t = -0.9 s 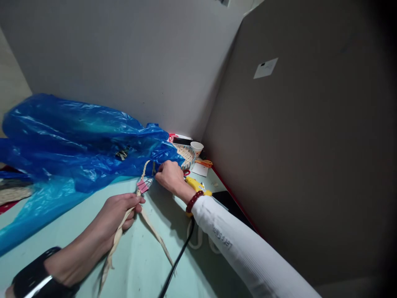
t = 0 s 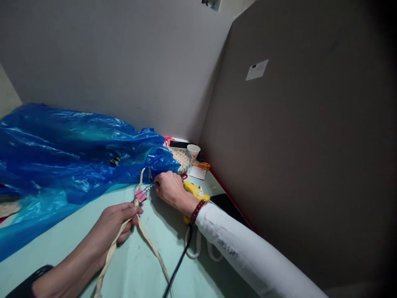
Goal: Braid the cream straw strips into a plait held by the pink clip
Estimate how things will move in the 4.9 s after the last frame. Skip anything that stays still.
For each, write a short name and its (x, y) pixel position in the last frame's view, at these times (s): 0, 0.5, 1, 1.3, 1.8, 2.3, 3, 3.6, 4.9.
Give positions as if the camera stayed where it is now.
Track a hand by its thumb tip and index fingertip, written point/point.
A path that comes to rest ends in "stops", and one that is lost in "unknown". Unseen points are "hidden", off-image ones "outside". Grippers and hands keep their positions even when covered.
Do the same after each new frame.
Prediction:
cream straw strips: (135, 212) (135, 219) (130, 221) (130, 221) (129, 219) (130, 216) (134, 211) stops
pink binder clip with wire hook: (141, 196) (141, 204) (135, 204) (135, 202) (136, 201) (136, 200) (139, 195) (141, 195) (141, 199)
left hand: (143, 207)/(142, 212) (145, 216)/(140, 225) (141, 216)/(136, 224) (139, 212)/(134, 222) (138, 209)/(133, 220) (140, 209)/(134, 220) (143, 202)/(140, 211) (144, 202)/(141, 211) (145, 208)/(139, 215)
right hand: (154, 188)/(158, 186) (154, 193)/(156, 193) (146, 202)/(146, 203) (138, 205)/(132, 201) (150, 193)/(149, 197) (149, 190)/(154, 193) (149, 183)/(153, 180) (151, 184)/(155, 180) (152, 192)/(152, 184)

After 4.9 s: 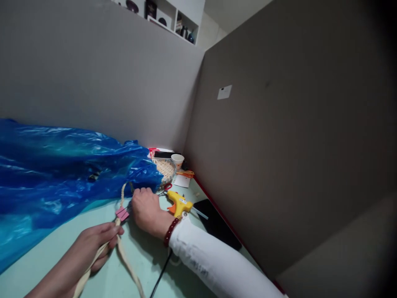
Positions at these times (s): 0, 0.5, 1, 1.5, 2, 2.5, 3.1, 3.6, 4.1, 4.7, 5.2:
cream straw strips: (117, 228) (119, 230) (123, 235) (123, 241) (127, 238) (130, 240) (128, 241) (123, 239) (124, 239) (123, 245) (124, 245)
right hand: (135, 206)/(135, 198) (120, 244)/(122, 233) (130, 232)/(120, 254) (129, 236)/(121, 253) (129, 236)/(121, 252) (130, 241)/(119, 254) (138, 238)/(133, 252) (115, 289)/(112, 276) (128, 239)/(121, 240) (131, 241)/(130, 252) (128, 243)/(126, 254)

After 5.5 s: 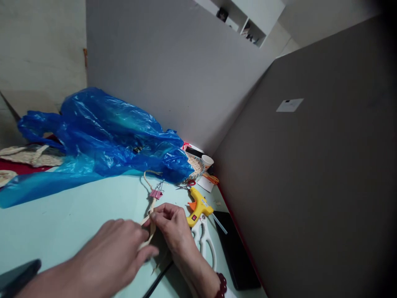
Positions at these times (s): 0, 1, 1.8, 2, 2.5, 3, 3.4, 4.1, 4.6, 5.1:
cream straw strips: (151, 214) (150, 218) (148, 215) (147, 216) (149, 215) (149, 219) (151, 220) (153, 218) (152, 220) (149, 222)
left hand: (147, 235)/(142, 247) (160, 213)/(148, 223) (158, 219)/(151, 219) (157, 218)/(151, 214) (158, 216)/(151, 209) (150, 216)/(138, 230) (154, 237)/(146, 250) (158, 211)/(149, 221) (160, 221)/(143, 227) (160, 219)/(140, 224)
right hand: (150, 216)/(151, 218) (158, 221)/(154, 227) (151, 214)/(145, 218) (152, 214)/(149, 224) (152, 218)/(153, 225) (152, 219)/(152, 224) (155, 219)/(152, 224) (154, 216)/(156, 216) (157, 222)/(152, 227) (141, 251)/(134, 247)

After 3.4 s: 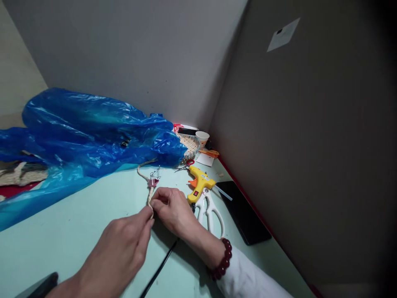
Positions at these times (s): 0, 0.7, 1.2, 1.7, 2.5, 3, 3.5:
left hand: (155, 220)/(152, 233) (154, 197)/(149, 208) (159, 206)/(145, 214) (157, 204)/(140, 213) (152, 211)/(144, 219) (152, 213)/(139, 227) unknown
right hand: (155, 205)/(152, 210) (153, 202)/(154, 202) (158, 207)/(154, 212) (146, 236)/(138, 233) (150, 206)/(157, 217) (152, 207)/(155, 221) (149, 209)/(145, 218)

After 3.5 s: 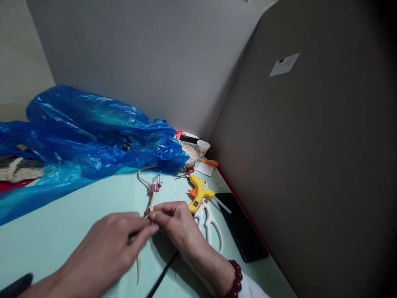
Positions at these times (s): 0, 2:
right hand: (149, 216)/(144, 227) (151, 219)/(151, 217)

